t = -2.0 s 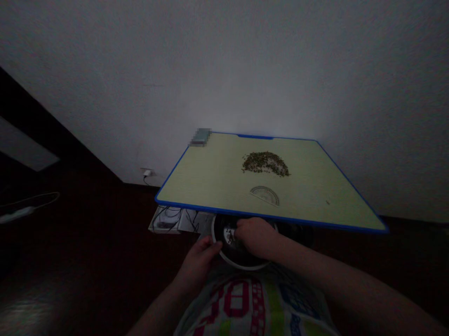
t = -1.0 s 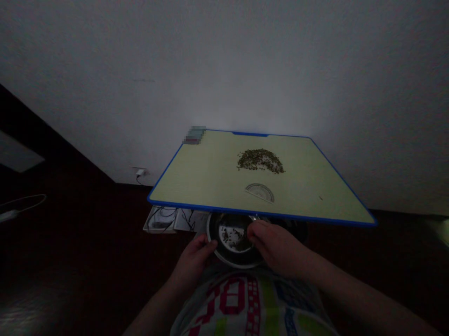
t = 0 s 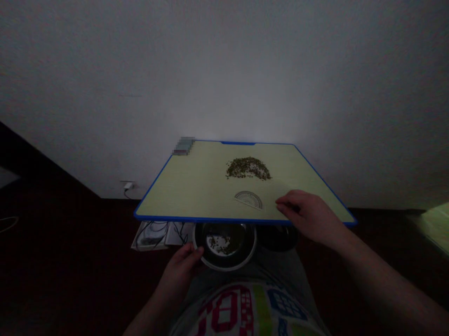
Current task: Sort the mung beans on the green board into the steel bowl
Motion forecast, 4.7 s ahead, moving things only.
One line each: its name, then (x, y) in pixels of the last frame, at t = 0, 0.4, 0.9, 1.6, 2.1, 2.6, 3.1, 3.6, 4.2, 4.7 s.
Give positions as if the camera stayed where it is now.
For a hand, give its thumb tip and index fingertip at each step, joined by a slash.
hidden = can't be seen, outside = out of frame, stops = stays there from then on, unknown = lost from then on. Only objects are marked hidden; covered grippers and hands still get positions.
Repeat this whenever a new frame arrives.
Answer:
clear plastic protractor: (249, 199) (244, 195) (248, 183) (237, 178) (238, 177) (241, 176) (240, 176) (238, 178) (239, 177) (237, 182)
right hand: (279, 204)/(274, 206) (247, 202)/(251, 198) (247, 189)/(246, 184) (236, 180)/(233, 174) (240, 179)/(238, 173) (242, 178)/(238, 173) (240, 178)/(237, 172) (240, 178)/(234, 173) (240, 178)/(233, 172) (236, 180)/(229, 174)

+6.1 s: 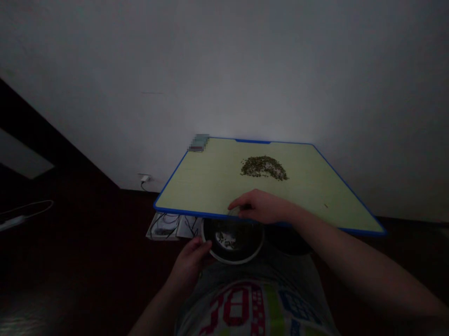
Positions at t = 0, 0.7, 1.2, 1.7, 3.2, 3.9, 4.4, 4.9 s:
clear plastic protractor: (241, 213) (274, 189) (293, 180) (304, 181) (290, 181) (282, 177) (276, 181) (263, 187)
steel bowl: (290, 239) (290, 239) (290, 239) (290, 239) (265, 241) (263, 241) stops
left hand: (212, 241)/(212, 239) (213, 247)/(212, 246) (211, 240)/(210, 244) (204, 239)/(197, 247) (247, 244)/(248, 242) (243, 243)/(245, 242) (240, 241)/(243, 240) (239, 241)/(241, 240)
right hand: (242, 215)/(230, 211) (273, 189)/(263, 180) (292, 177)/(290, 169) (304, 182)/(307, 182) (288, 179)/(289, 176) (281, 176)/(281, 174) (275, 177)/(274, 174) (263, 184)/(261, 179)

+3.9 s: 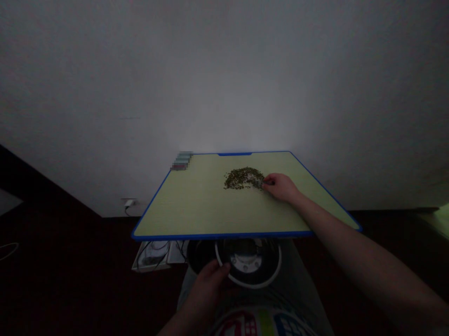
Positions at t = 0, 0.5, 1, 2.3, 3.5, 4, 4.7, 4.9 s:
clear plastic protractor: (265, 187) (259, 192) (248, 200) (245, 231) (261, 186) stops
right hand: (263, 186)/(264, 184) (258, 188)/(257, 185) (247, 197)/(245, 192) (246, 233)/(239, 225) (263, 185)/(263, 182) (261, 186)/(261, 181) stops

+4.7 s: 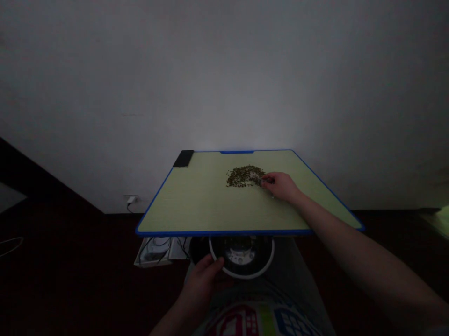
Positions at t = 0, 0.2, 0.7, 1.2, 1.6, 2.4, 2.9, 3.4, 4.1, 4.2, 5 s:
clear plastic protractor: (262, 185) (262, 184) (259, 183) (260, 184) (260, 184) (259, 182) (257, 183) (254, 185) (253, 188) (253, 187) (253, 184)
right hand: (263, 184)/(261, 179) (262, 184)/(261, 179) (259, 184)/(258, 180) (261, 183)/(261, 180) (260, 182)/(260, 179) (258, 181)/(257, 177) (258, 182)/(257, 177) (254, 183)/(253, 178) stops

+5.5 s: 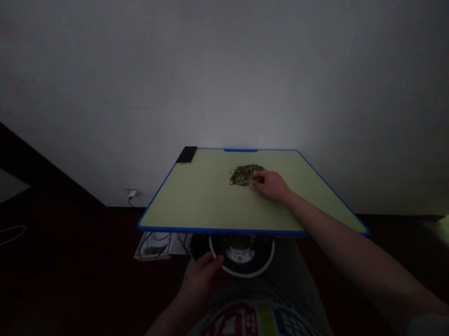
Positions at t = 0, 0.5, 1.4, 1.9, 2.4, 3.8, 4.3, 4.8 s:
clear plastic protractor: (255, 182) (254, 181) (252, 181) (253, 181) (252, 181) (248, 181) stops
right hand: (253, 182)/(252, 179) (251, 182)/(251, 178) (249, 182)/(248, 178) (250, 181)/(250, 177) (249, 182)/(248, 177) (246, 181)/(244, 177) (243, 181)/(241, 177) (242, 182)/(240, 177)

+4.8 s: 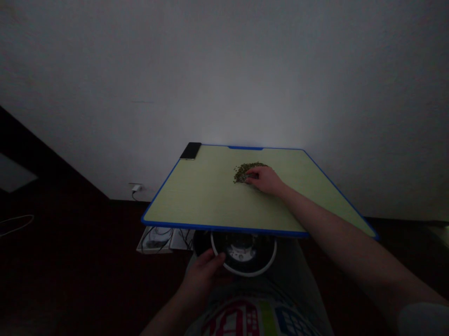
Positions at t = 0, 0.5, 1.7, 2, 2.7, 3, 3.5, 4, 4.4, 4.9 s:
clear plastic protractor: (250, 178) (246, 180) (245, 187) (252, 180) (244, 190) (237, 195) (241, 206) (240, 216) (243, 217) (249, 227)
right hand: (247, 180)/(245, 175) (243, 180)/(240, 175) (246, 186)/(240, 181) (253, 182)/(249, 177) (246, 188)/(245, 184) (240, 196)/(236, 191) (243, 206)/(239, 202) (243, 216)/(238, 211) (244, 217)/(239, 210) (249, 227)/(243, 220)

